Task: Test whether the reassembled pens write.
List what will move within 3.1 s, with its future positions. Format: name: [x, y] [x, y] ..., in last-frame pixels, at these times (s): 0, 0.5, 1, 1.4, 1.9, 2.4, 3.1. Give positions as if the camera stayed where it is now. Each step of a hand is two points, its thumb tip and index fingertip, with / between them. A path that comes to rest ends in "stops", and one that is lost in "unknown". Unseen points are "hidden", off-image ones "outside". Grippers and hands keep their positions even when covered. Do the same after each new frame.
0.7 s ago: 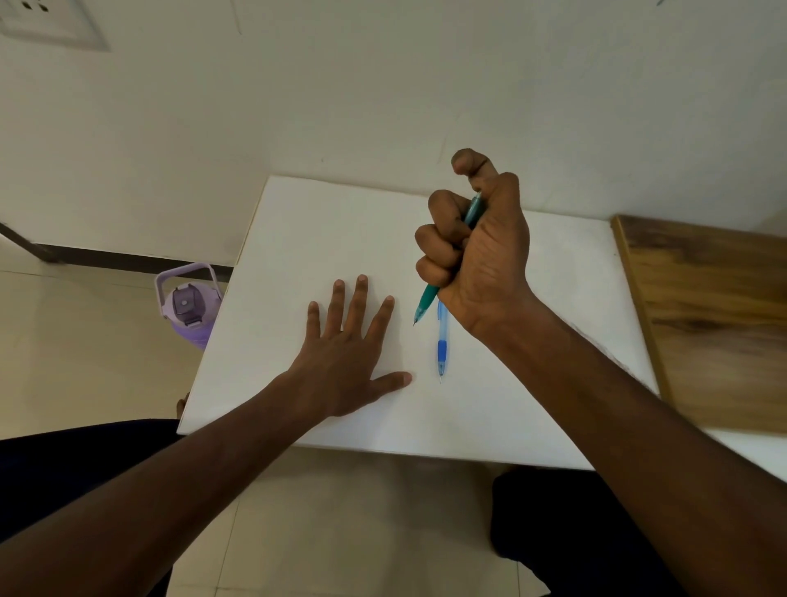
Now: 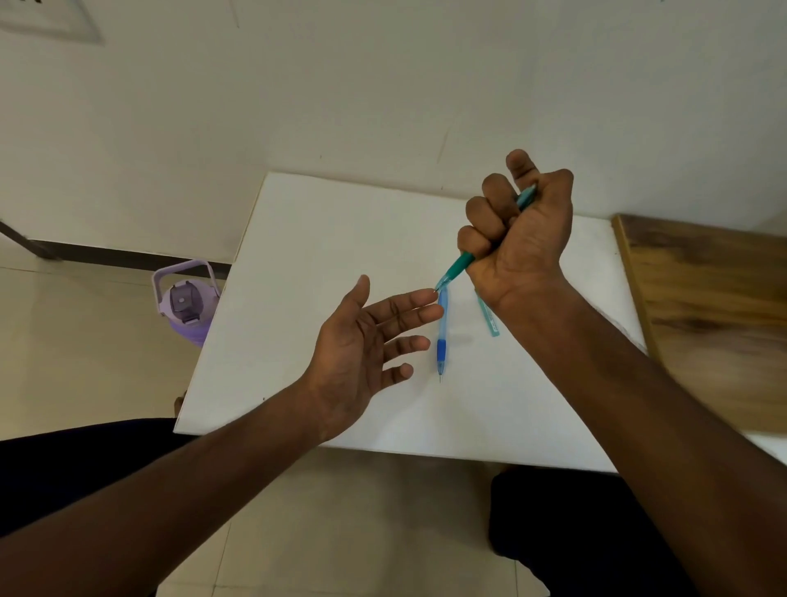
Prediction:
teal green pen: [488, 236] [487, 239] [481, 243] [438, 290] [436, 312] [412, 329] [413, 326]
left hand: [367, 278]/[431, 298] [360, 271]/[438, 295] [387, 274]/[435, 303] [430, 275]/[430, 298] [437, 310]/[432, 316] [422, 334]/[403, 338] [423, 313]/[397, 324]
right hand: [521, 180]/[503, 165] [518, 187]/[510, 178] [514, 188]/[493, 180] [446, 243]/[448, 245] [437, 255]/[431, 260] [471, 232]/[459, 239] [474, 247]/[476, 245]

